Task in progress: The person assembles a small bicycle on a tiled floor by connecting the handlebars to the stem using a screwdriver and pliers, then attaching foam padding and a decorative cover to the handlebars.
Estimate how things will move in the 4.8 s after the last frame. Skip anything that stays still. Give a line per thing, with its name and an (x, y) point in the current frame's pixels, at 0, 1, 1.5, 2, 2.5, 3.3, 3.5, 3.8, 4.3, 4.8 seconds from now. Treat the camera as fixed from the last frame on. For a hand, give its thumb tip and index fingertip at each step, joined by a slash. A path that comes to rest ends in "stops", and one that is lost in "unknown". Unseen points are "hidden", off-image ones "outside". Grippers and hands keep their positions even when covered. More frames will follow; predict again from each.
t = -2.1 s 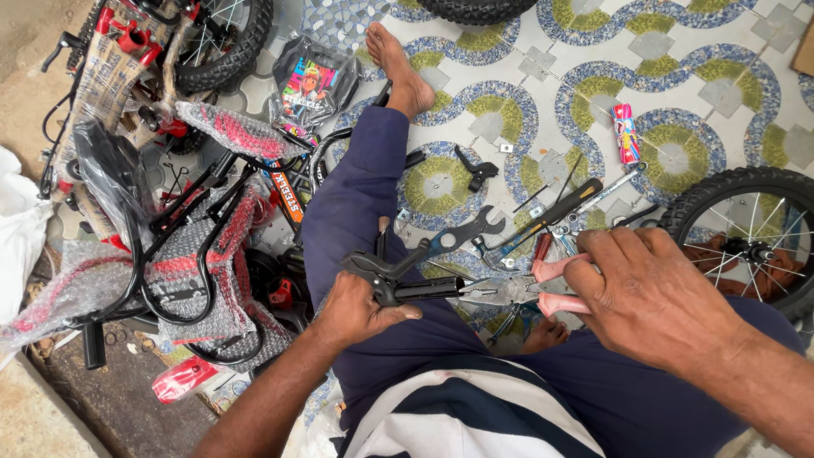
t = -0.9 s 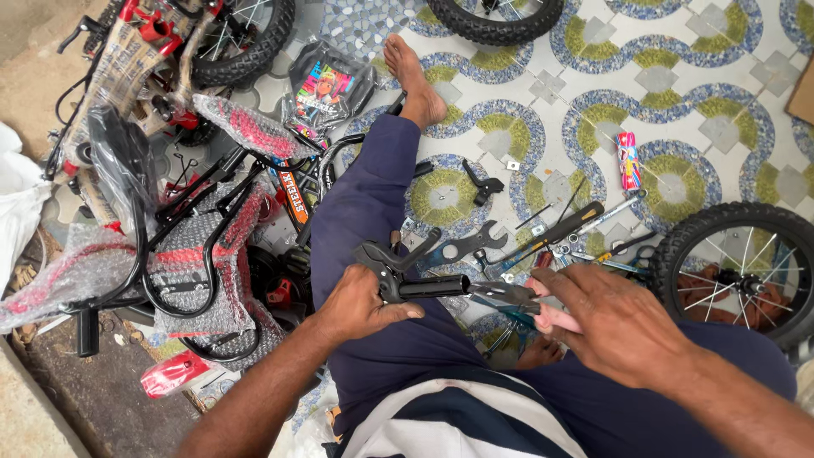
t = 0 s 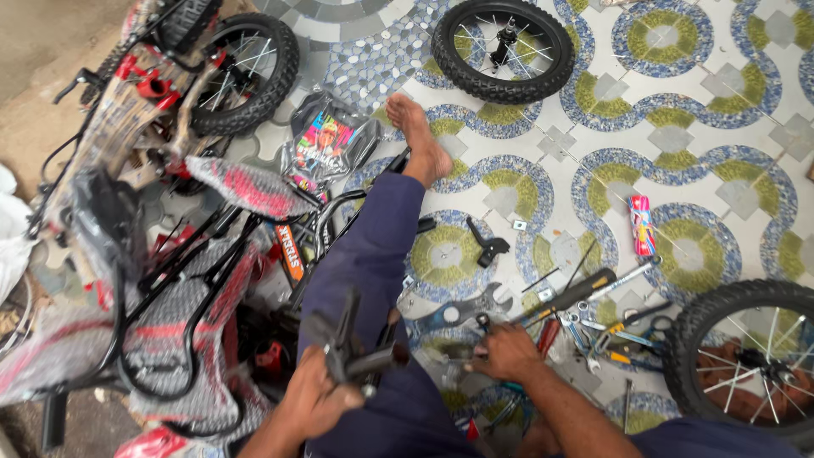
black bicycle handlebar: (341, 369) (369, 387) (365, 431) (367, 431) (375, 407) (369, 379) (381, 387) (389, 395) (398, 402) (415, 413)
pink-handled pliers: (468, 361) (479, 409) stops
black rubber handlebar grip: (425, 225) (516, 262) (444, 284) (453, 278) (447, 289) (485, 316) (543, 361) (528, 408) (525, 420) (522, 436)
left hand: (359, 386)/(337, 364) (382, 396)/(379, 386) (400, 379)/(385, 358) (392, 355)/(386, 346) (383, 332)/(380, 339) (417, 384)/(399, 340) (420, 396)/(413, 356) (436, 421)/(423, 374) (449, 430)/(435, 386) (470, 449)/(456, 407)
right hand: (473, 370)/(486, 353) (514, 282)/(526, 233) (425, 328)/(456, 259) (438, 313)/(468, 258) (421, 331)/(477, 261) (480, 340)/(508, 262) (544, 364)/(554, 283) (506, 434)/(497, 372) (503, 451)/(495, 388) outside/(504, 418)

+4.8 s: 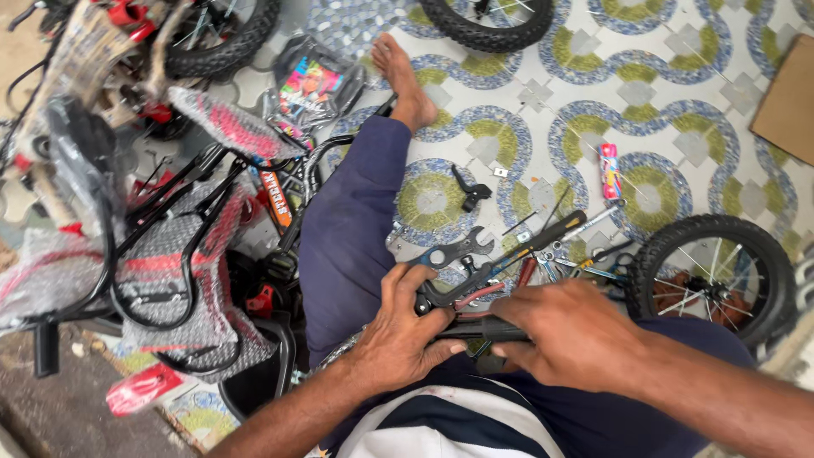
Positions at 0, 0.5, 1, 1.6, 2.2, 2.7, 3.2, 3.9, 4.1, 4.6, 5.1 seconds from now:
black bicycle handlebar: (413, 328) (407, 331) (406, 320) (412, 320) (413, 323) (404, 331) (396, 328) (393, 285) (394, 276) (465, 230) (464, 236)
black rubber handlebar grip: (511, 328) (495, 330) (504, 331) (501, 324) (497, 318) (499, 332) (481, 321) (469, 255) (476, 146) (512, 89) (499, 107)
left hand: (464, 353)/(451, 320) (456, 347)/(446, 314) (434, 335)/(441, 306) (439, 333)/(442, 305) (448, 332)/(448, 302) (463, 343)/(414, 262) (456, 333)/(407, 261) (431, 278)/(412, 219) (441, 186)/(409, 153) (493, 150)/(477, 124) (466, 133)/(470, 145)
right hand: (505, 357)/(495, 318) (488, 351)/(475, 312) (553, 286)/(513, 238) (533, 285)/(519, 259) (527, 309)/(513, 283) (583, 256)/(543, 213) (664, 243)/(597, 211) (548, 237)/(538, 240) (440, 303)/(451, 263) (443, 281)/(446, 278) (445, 287)/(452, 265)

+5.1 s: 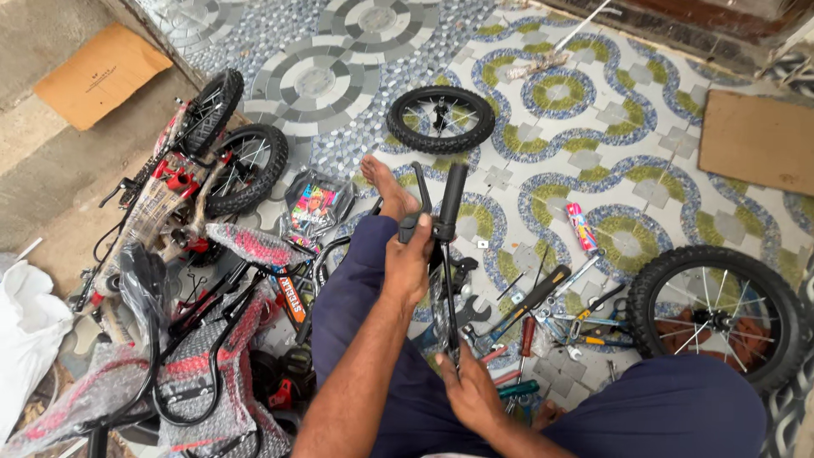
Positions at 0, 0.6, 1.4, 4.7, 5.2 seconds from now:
black bicycle handlebar: (448, 305) (446, 305) (430, 351) (405, 342) (406, 337)
black rubber handlebar grip: (453, 195) (451, 201) (421, 274) (404, 286) (406, 285)
teal-handled screwdriver: (511, 391) (511, 391) (511, 391) (482, 407) (489, 401)
left hand: (430, 219)/(439, 227) (432, 227)/(431, 226) (424, 315)/(408, 300) (402, 324)/(388, 310) (402, 325)/(388, 311)
right hand: (439, 355)/(445, 334) (444, 354)/(450, 340) (518, 349)/(522, 349) (503, 441)/(501, 405) (517, 433)/(508, 409)

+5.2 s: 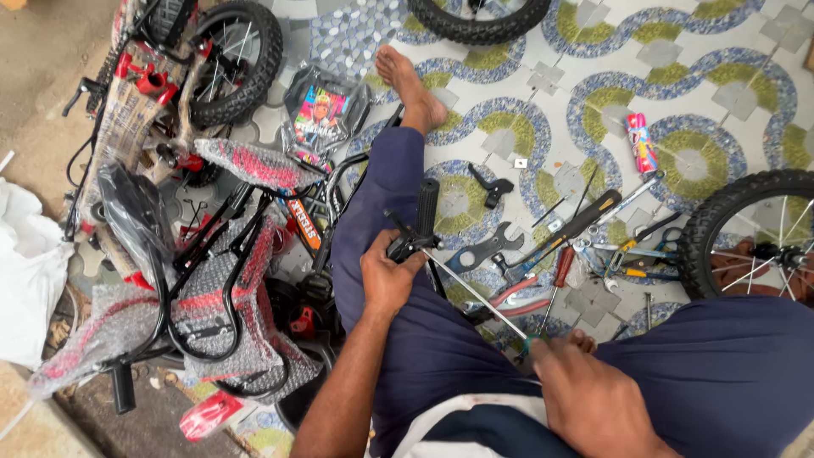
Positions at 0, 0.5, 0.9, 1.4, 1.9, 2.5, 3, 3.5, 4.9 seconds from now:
black bicycle handlebar: (427, 265) (425, 252) (421, 258) (427, 263) (445, 257) (533, 194) (406, 168) (486, 186) (531, 239)
black rubber handlebar grip: (427, 206) (422, 194) (417, 200) (426, 207) (447, 166) (593, 58) (513, 115) (451, 158) (482, 168)
teal-handled screwdriver: (519, 335) (511, 332) (505, 335) (515, 334) (564, 283) (536, 285) (514, 286) stops
black brake lever: (492, 188) (492, 188) (492, 188) (492, 188) (492, 188) (492, 188) (492, 188) (519, 207) (590, 240)
left hand: (423, 251)/(407, 236) (421, 246)/(408, 233) (418, 240)/(405, 229) (419, 246)/(403, 232) (443, 216)/(418, 197) (512, 194)/(523, 126) (432, 156)/(421, 142) (486, 197)/(487, 172) (524, 240)/(536, 220)
right hand: (549, 369)/(541, 345) (535, 364)/(529, 341) (532, 360)/(534, 336) (537, 355)/(537, 333) (579, 319)/(581, 283) (521, 255)/(507, 254) (477, 219)/(484, 205) (513, 220)/(518, 210) (545, 241)/(556, 231)

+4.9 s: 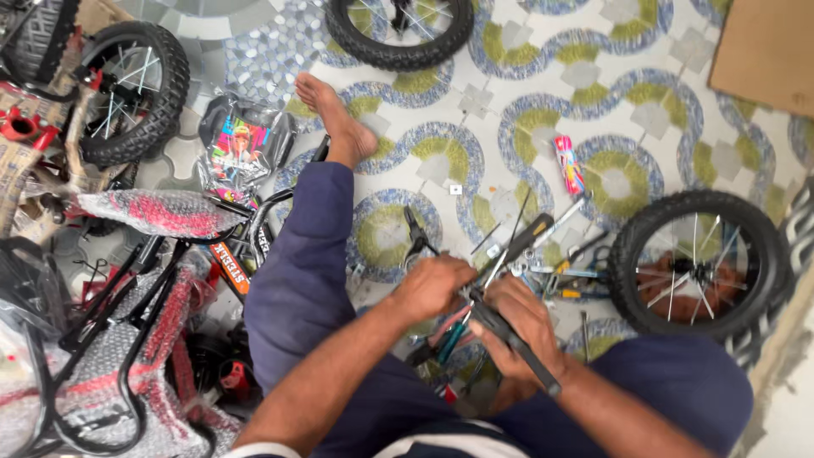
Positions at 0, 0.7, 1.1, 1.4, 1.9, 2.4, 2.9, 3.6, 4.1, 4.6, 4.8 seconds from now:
black bicycle handlebar: (464, 295) (465, 263) (451, 258) (448, 273) (459, 266) (456, 259) (443, 269) (416, 256) (487, 250) (525, 277) (521, 288)
black rubber handlebar grip: (412, 223) (408, 219) (445, 291) (493, 382) (466, 386) (460, 379) (480, 368) (433, 290) (409, 249) hidden hidden
black brake lever: (509, 333) (499, 248) (414, 142) (432, 143) (516, 154) (507, 179) (463, 198) (428, 204) (525, 243) hidden hidden
left hand: (457, 295)/(468, 276) (458, 274)/(464, 253) (460, 233)/(458, 218) (463, 256)/(462, 242) (500, 194)/(478, 146) (502, 179)/(493, 177) (458, 233)/(446, 197) (436, 234)/(411, 188) (287, 264)/(271, 247) (325, 250)/(315, 246) (334, 229)/(328, 232)
right hand: (472, 315)/(483, 302) (479, 276)/(480, 256) (492, 286)/(507, 251) (443, 328)/(445, 275) (428, 286)/(422, 278) (428, 272)/(431, 264) (425, 287)/(425, 259) (466, 257)/(480, 235) (559, 252)/(564, 243) (585, 282)/(582, 264) (552, 293)/(555, 276)

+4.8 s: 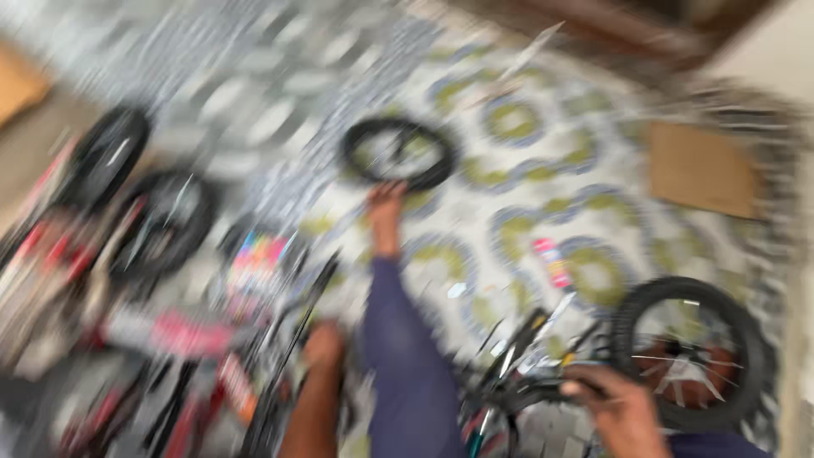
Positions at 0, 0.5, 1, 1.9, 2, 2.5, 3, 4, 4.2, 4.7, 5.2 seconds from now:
black bicycle handlebar: (541, 388) (521, 371) (453, 369) (477, 369) (473, 364) (444, 378) (424, 410) (413, 439) outside outside outside
black rubber handlebar grip: hidden hidden (379, 316) (399, 345) (394, 349) (350, 346) (428, 341) outside outside outside outside
black brake lever: hidden hidden hidden hidden hidden hidden (435, 408) (439, 389) (438, 437) outside outside
left hand: (341, 327)/(335, 330) (359, 299)/(340, 297) (373, 317)/(359, 294) (403, 352)/(389, 326) (399, 348)/(386, 325) (318, 322)/(331, 333) (408, 413)/(406, 366) (466, 411)/(449, 420) outside/(468, 437) outside outside
right hand: (572, 392)/(572, 374) (533, 369)/(538, 348) (453, 340)/(449, 329) (438, 353)/(436, 354) (432, 360)/(432, 358) (415, 381)/(423, 370) (444, 350)/(442, 335) outside/(571, 445) outside outside outside

